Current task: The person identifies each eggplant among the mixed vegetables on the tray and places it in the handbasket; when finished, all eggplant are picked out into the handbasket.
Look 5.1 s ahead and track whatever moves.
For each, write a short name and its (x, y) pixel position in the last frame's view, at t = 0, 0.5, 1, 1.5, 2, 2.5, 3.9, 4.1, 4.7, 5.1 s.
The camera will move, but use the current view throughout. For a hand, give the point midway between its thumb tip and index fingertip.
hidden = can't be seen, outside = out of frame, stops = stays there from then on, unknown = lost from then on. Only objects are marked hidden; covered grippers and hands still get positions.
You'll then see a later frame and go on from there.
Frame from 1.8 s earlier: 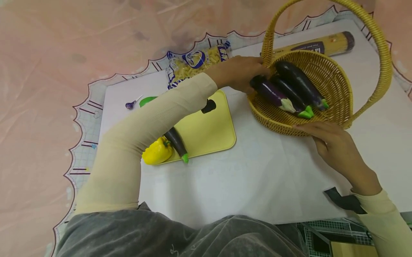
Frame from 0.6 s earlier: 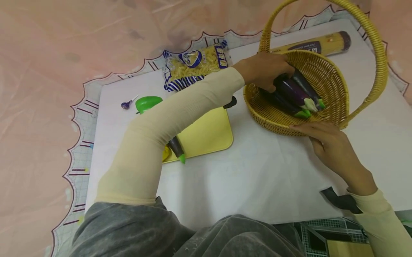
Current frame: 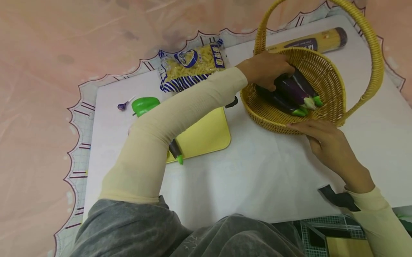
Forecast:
purple eggplant with pale stem: (294, 90) (290, 95) (288, 94) (283, 91) stops
dark eggplant with green stem: (175, 149) (175, 149) (175, 149) (175, 149) (175, 149) (175, 149) (173, 134) (175, 131) (187, 120) (199, 116)
left hand: (280, 83) (278, 82) (272, 83) (234, 91) (197, 112) (170, 139) (172, 134) (176, 131) (187, 121) (197, 117)

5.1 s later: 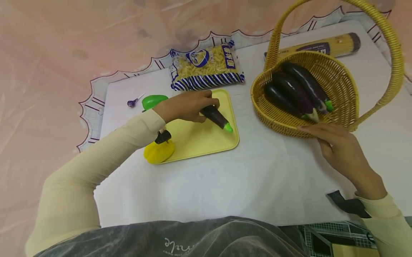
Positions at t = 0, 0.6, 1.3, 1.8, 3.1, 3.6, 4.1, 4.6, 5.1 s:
dark eggplant with green stem: (213, 114) (228, 110) (246, 104) (263, 101) (294, 93) (305, 90) (312, 86) (323, 83) (333, 80)
left hand: (207, 116) (222, 111) (239, 103) (255, 98) (284, 88) (296, 84) (304, 79) (316, 76) (324, 74)

